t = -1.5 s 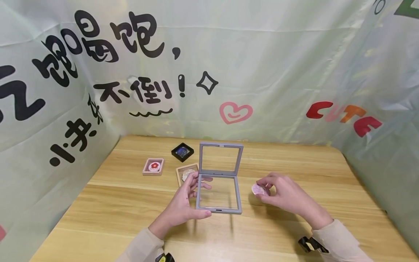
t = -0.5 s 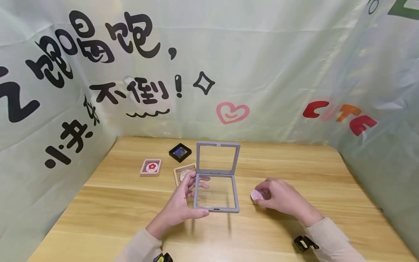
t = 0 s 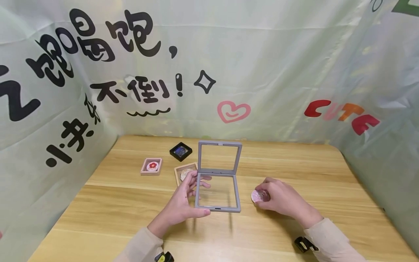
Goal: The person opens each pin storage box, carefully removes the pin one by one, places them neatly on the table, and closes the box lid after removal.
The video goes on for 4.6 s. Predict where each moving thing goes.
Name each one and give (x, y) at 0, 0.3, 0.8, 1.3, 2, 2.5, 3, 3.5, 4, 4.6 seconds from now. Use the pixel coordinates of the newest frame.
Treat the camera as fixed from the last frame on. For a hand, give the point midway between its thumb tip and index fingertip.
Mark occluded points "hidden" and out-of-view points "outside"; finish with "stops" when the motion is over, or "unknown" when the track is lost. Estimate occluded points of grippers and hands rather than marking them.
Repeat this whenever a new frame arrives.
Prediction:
gray hinged display box: (219, 177) (219, 178) (218, 177) (220, 178) (223, 181) (225, 182) (224, 182) stops
right hand: (260, 199) (259, 200) (258, 201) (256, 194) (249, 157) (246, 159) (246, 159) (247, 161) stops

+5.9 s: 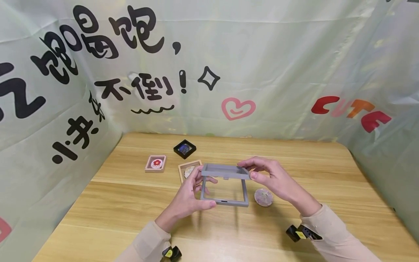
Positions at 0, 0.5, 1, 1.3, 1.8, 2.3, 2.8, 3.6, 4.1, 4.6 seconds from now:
gray hinged display box: (225, 184) (225, 184) (223, 184) (223, 183) (222, 183) (222, 183) (221, 182) (219, 175) (221, 177) (223, 175)
left hand: (217, 184) (217, 184) (217, 184) (217, 184) (217, 183) (217, 183) (216, 181) (213, 176) (215, 178) (212, 174)
right hand: (247, 169) (245, 172) (244, 176) (244, 179) (244, 181) (244, 182) (242, 182) (245, 183) (239, 188) (240, 186)

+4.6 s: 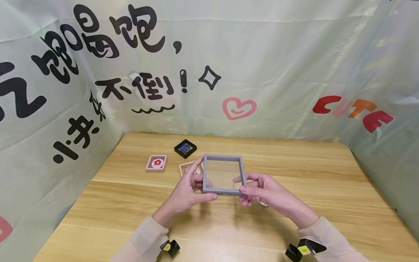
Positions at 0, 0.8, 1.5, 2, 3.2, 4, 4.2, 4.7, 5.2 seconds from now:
gray hinged display box: (224, 175) (226, 172) (226, 173) (226, 174) (233, 167) (246, 161) (249, 160) (259, 159) (268, 157)
left hand: (213, 174) (217, 182) (218, 185) (218, 185) (218, 177) (218, 180) stops
right hand: (241, 186) (242, 187) (242, 189) (245, 184) (252, 177) (264, 170) (267, 169) (276, 167) (286, 164)

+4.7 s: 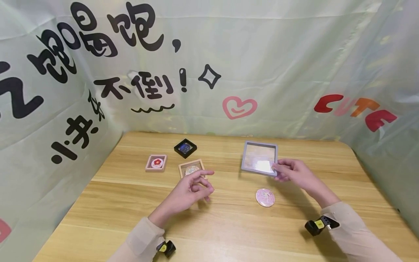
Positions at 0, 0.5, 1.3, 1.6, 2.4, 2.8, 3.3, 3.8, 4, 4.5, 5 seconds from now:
gray hinged display box: (259, 159) (269, 157) (283, 159) (286, 160) (293, 162) (296, 162) (297, 164) stops
right hand: (277, 167) (287, 164) (301, 165) (305, 166) (313, 168) (318, 168) (321, 171) stops

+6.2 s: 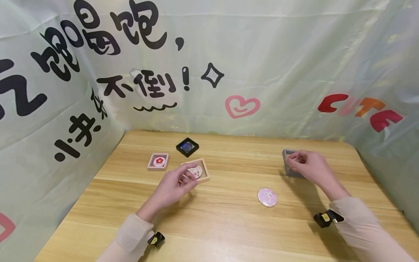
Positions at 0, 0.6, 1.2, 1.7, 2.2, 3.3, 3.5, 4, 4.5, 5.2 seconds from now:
left hand: (201, 175) (192, 172) (187, 171) (186, 172) (185, 174) (185, 175) (185, 175) (187, 177) (188, 178) (190, 179)
right hand: (291, 160) (265, 165) (242, 172) (221, 176) (211, 174) (207, 177) (207, 182) (207, 191) (207, 179) (211, 178)

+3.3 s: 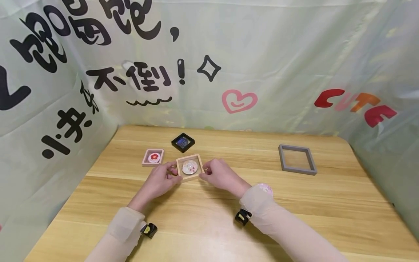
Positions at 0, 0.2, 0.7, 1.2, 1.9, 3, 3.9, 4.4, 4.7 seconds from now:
beige display box with white pin: (190, 167) (190, 168) (190, 171) (191, 173) (194, 174) (201, 183) (203, 187) (204, 190) (205, 191)
left hand: (181, 171) (181, 171) (183, 174) (184, 174) (186, 176) (191, 179) (197, 184) (202, 189) (202, 192)
right hand: (204, 173) (204, 179) (203, 187) (203, 176) (207, 174) (214, 183) (216, 185) (215, 189) (216, 189)

